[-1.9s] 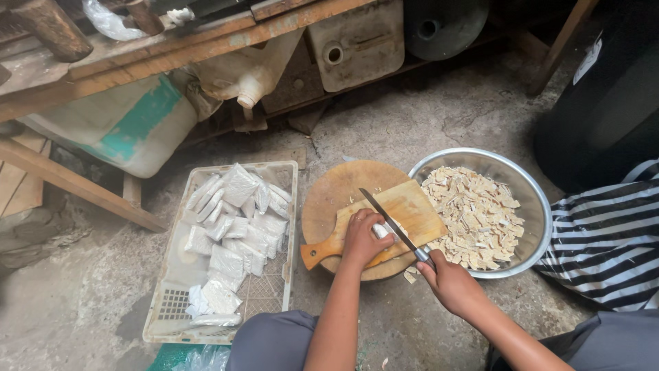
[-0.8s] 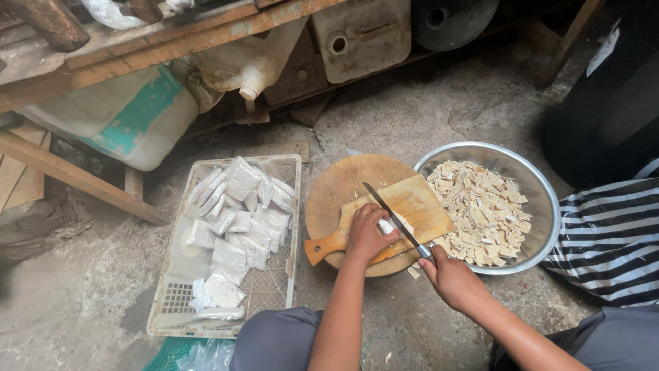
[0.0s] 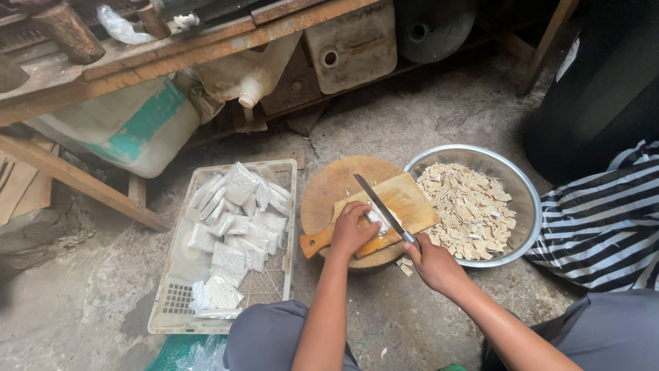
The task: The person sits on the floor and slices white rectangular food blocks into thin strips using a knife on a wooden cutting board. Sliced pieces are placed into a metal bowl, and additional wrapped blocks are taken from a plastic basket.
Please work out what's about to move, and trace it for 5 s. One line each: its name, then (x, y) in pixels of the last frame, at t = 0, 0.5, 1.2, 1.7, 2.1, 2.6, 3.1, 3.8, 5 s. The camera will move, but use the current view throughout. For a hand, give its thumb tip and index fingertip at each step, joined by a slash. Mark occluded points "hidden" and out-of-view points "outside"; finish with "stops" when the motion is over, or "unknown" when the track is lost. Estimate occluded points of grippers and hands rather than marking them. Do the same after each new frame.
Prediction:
kitchen knife with wooden handle: (393, 221) (406, 231) (405, 256) (394, 245) (392, 244) (394, 239) (396, 236) (393, 228) (390, 224)
small white tempeh piece: (376, 221) (392, 222) (392, 247) (386, 239) (387, 243) (393, 242) (394, 226) (393, 217) (389, 214)
left hand: (383, 220)/(372, 205) (396, 225)/(388, 214) (396, 254)/(385, 239) (387, 248)/(378, 235) (387, 253)/(378, 239) (391, 252)/(382, 240) (388, 235)/(380, 223) (385, 225)/(377, 214) (381, 221)/(374, 214)
right hand: (404, 244)/(413, 241) (421, 256)/(433, 252) (424, 288)/(438, 283) (416, 276)/(429, 275) (406, 271)/(419, 269) (411, 265)/(420, 270) (410, 265)/(425, 263) (408, 254)/(420, 251) (405, 250)/(416, 245)

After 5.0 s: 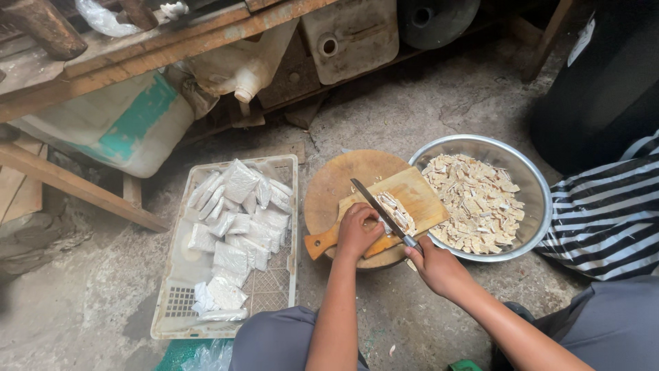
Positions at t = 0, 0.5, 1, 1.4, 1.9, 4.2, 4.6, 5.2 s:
kitchen knife with wooden handle: (392, 224) (395, 226) (392, 225) (394, 227) (451, 203) (365, 213) stops
small white tempeh piece: (392, 214) (397, 217) (397, 218) (404, 215) (455, 200) hidden hidden hidden
white tempeh block: hidden hidden hidden hidden hidden (236, 184) (232, 189) (221, 177)
left hand: (384, 222)/(377, 215) (387, 226)/(380, 220) (388, 227)/(382, 220) (350, 200)/(343, 191) (367, 205)/(351, 192) (239, 193)/(243, 184) (229, 187)/(212, 179) (229, 182)/(215, 171)
right hand: (408, 250)/(419, 243) (409, 253)/(422, 250) (404, 247)/(416, 243) (412, 246)/(416, 254) (453, 215)/(463, 216) unknown

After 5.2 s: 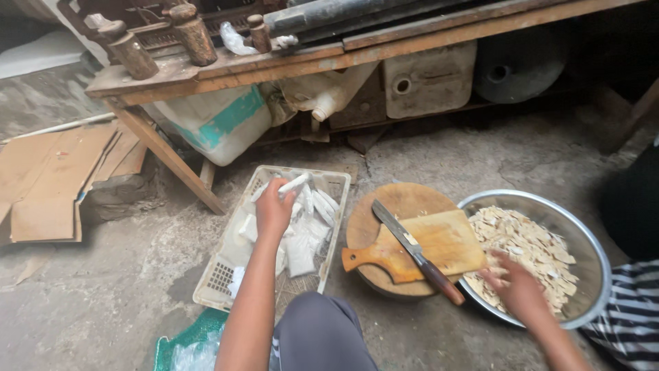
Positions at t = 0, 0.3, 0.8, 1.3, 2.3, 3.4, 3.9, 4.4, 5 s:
kitchen knife with wooden handle: (410, 246) (414, 251) (480, 231) (490, 232) (463, 242) (437, 271) (432, 264) (513, 330) (460, 248)
white tempeh block: (292, 183) (378, 207) (409, 243) (412, 250) (427, 220) (426, 252) (425, 253) (428, 256) (423, 258)
plastic-wrapped white tempeh block: hidden (374, 219) (399, 248) (313, 295) stops
left hand: (297, 189)/(289, 177) (377, 202)/(371, 182) (428, 268)/(435, 258) (497, 225)/(494, 210) (415, 233)/(412, 219) (432, 288)/(410, 242) (430, 286)/(410, 242) (438, 273)/(407, 229) (434, 265)/(402, 229)
right hand: (473, 275)/(483, 248) (435, 292)/(435, 257) (500, 286)/(511, 257) (504, 285)/(515, 254) (462, 281)/(476, 268) (449, 302)/(446, 275) (446, 293)/(442, 267) outside/(545, 336) (440, 264)/(441, 236)

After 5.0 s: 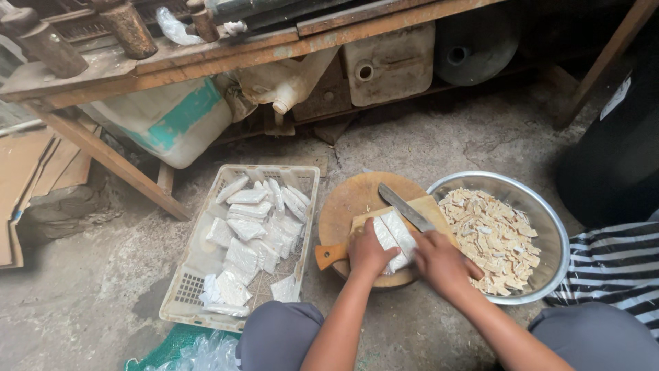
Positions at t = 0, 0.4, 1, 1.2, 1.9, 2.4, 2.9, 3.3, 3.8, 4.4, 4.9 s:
white tempeh block: (392, 241) (378, 247) (386, 249) (390, 239) (374, 235) (400, 249) (380, 238) (385, 238) (387, 237) (393, 241) (393, 241)
clear plastic wrapper: hidden hidden (384, 249) (378, 237) (369, 236) (423, 263) (461, 268) (452, 281) (435, 283) (193, 331) hidden
left hand: (403, 247)/(371, 215) (372, 216)/(379, 221) (376, 213)/(380, 222) (353, 205)/(361, 211) (348, 208)/(353, 207) (415, 230)/(418, 230) (377, 227)/(343, 215) (391, 233)/(352, 217) (406, 235)/(371, 219) (192, 338)/(188, 320) (236, 310)/(201, 306)
right hand: (407, 246)/(407, 218) (381, 232)/(390, 206) (381, 244)/(376, 231) (409, 225)/(401, 218) (377, 210)/(388, 197) (419, 215)/(408, 228) (493, 242)/(476, 248) (476, 249)/(462, 260) (454, 253)/(441, 264) (444, 259)/(443, 231) (438, 272)/(447, 248)

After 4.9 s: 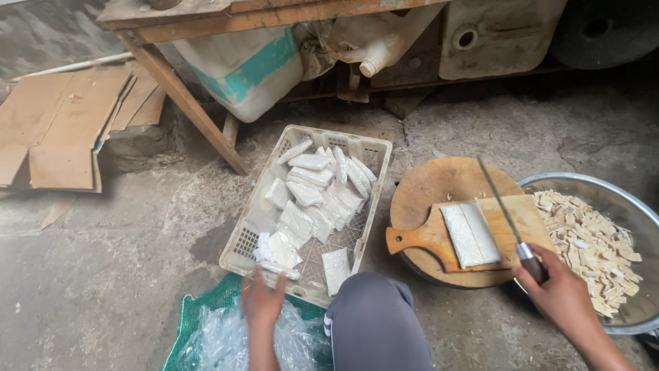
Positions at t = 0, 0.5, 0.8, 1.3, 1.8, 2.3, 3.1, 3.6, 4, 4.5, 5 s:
kitchen knife with wooden handle: (513, 227) (474, 284) (465, 283) (464, 279) (509, 249) (553, 266) (509, 250) (501, 240) (503, 239) (509, 248) (505, 238)
white tempeh block: (471, 234) (471, 234) (471, 234) (471, 234) (471, 234) (494, 238) (477, 232) (474, 234) (472, 236) (477, 238) (480, 238)
plastic-wrapped white tempeh block: hidden (358, 200) (360, 191) (342, 186) (394, 157) (423, 188) stops
left hand: (290, 270)/(256, 259) (375, 201)/(368, 184) (374, 190)/(368, 175) (344, 183)/(337, 170) (386, 152)/(378, 134) (472, 216)/(507, 207) (465, 257)/(463, 212) (470, 253)/(476, 221) (478, 253)/(482, 225) stops
right hand: (514, 275)/(527, 251) (481, 309)/(487, 290) (476, 305)/(483, 288) (476, 317)/(488, 297) (507, 295)/(519, 280) (545, 310)/(561, 298) (520, 284)/(519, 263) (511, 274)/(511, 252) (515, 278)/(513, 253) (519, 291)/(516, 263) (517, 268)/(513, 250)

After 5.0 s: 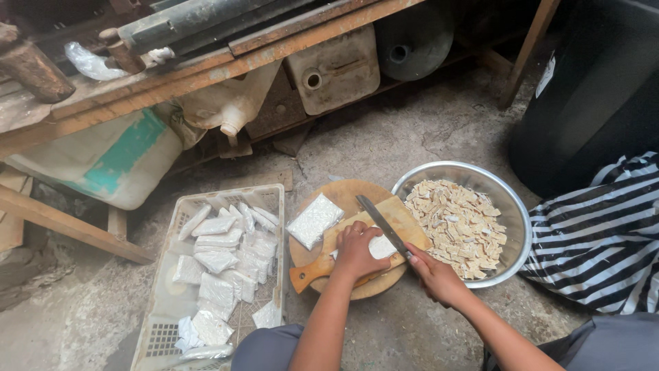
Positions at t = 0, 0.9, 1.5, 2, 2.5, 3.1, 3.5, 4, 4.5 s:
right hand: (413, 261)/(408, 246) (411, 260)/(405, 244) (414, 264)/(408, 245) (408, 273)/(401, 251) (415, 271)/(407, 250) (403, 253)/(398, 236) (409, 270)/(403, 249) (406, 271)/(399, 248) (418, 284)/(410, 259)

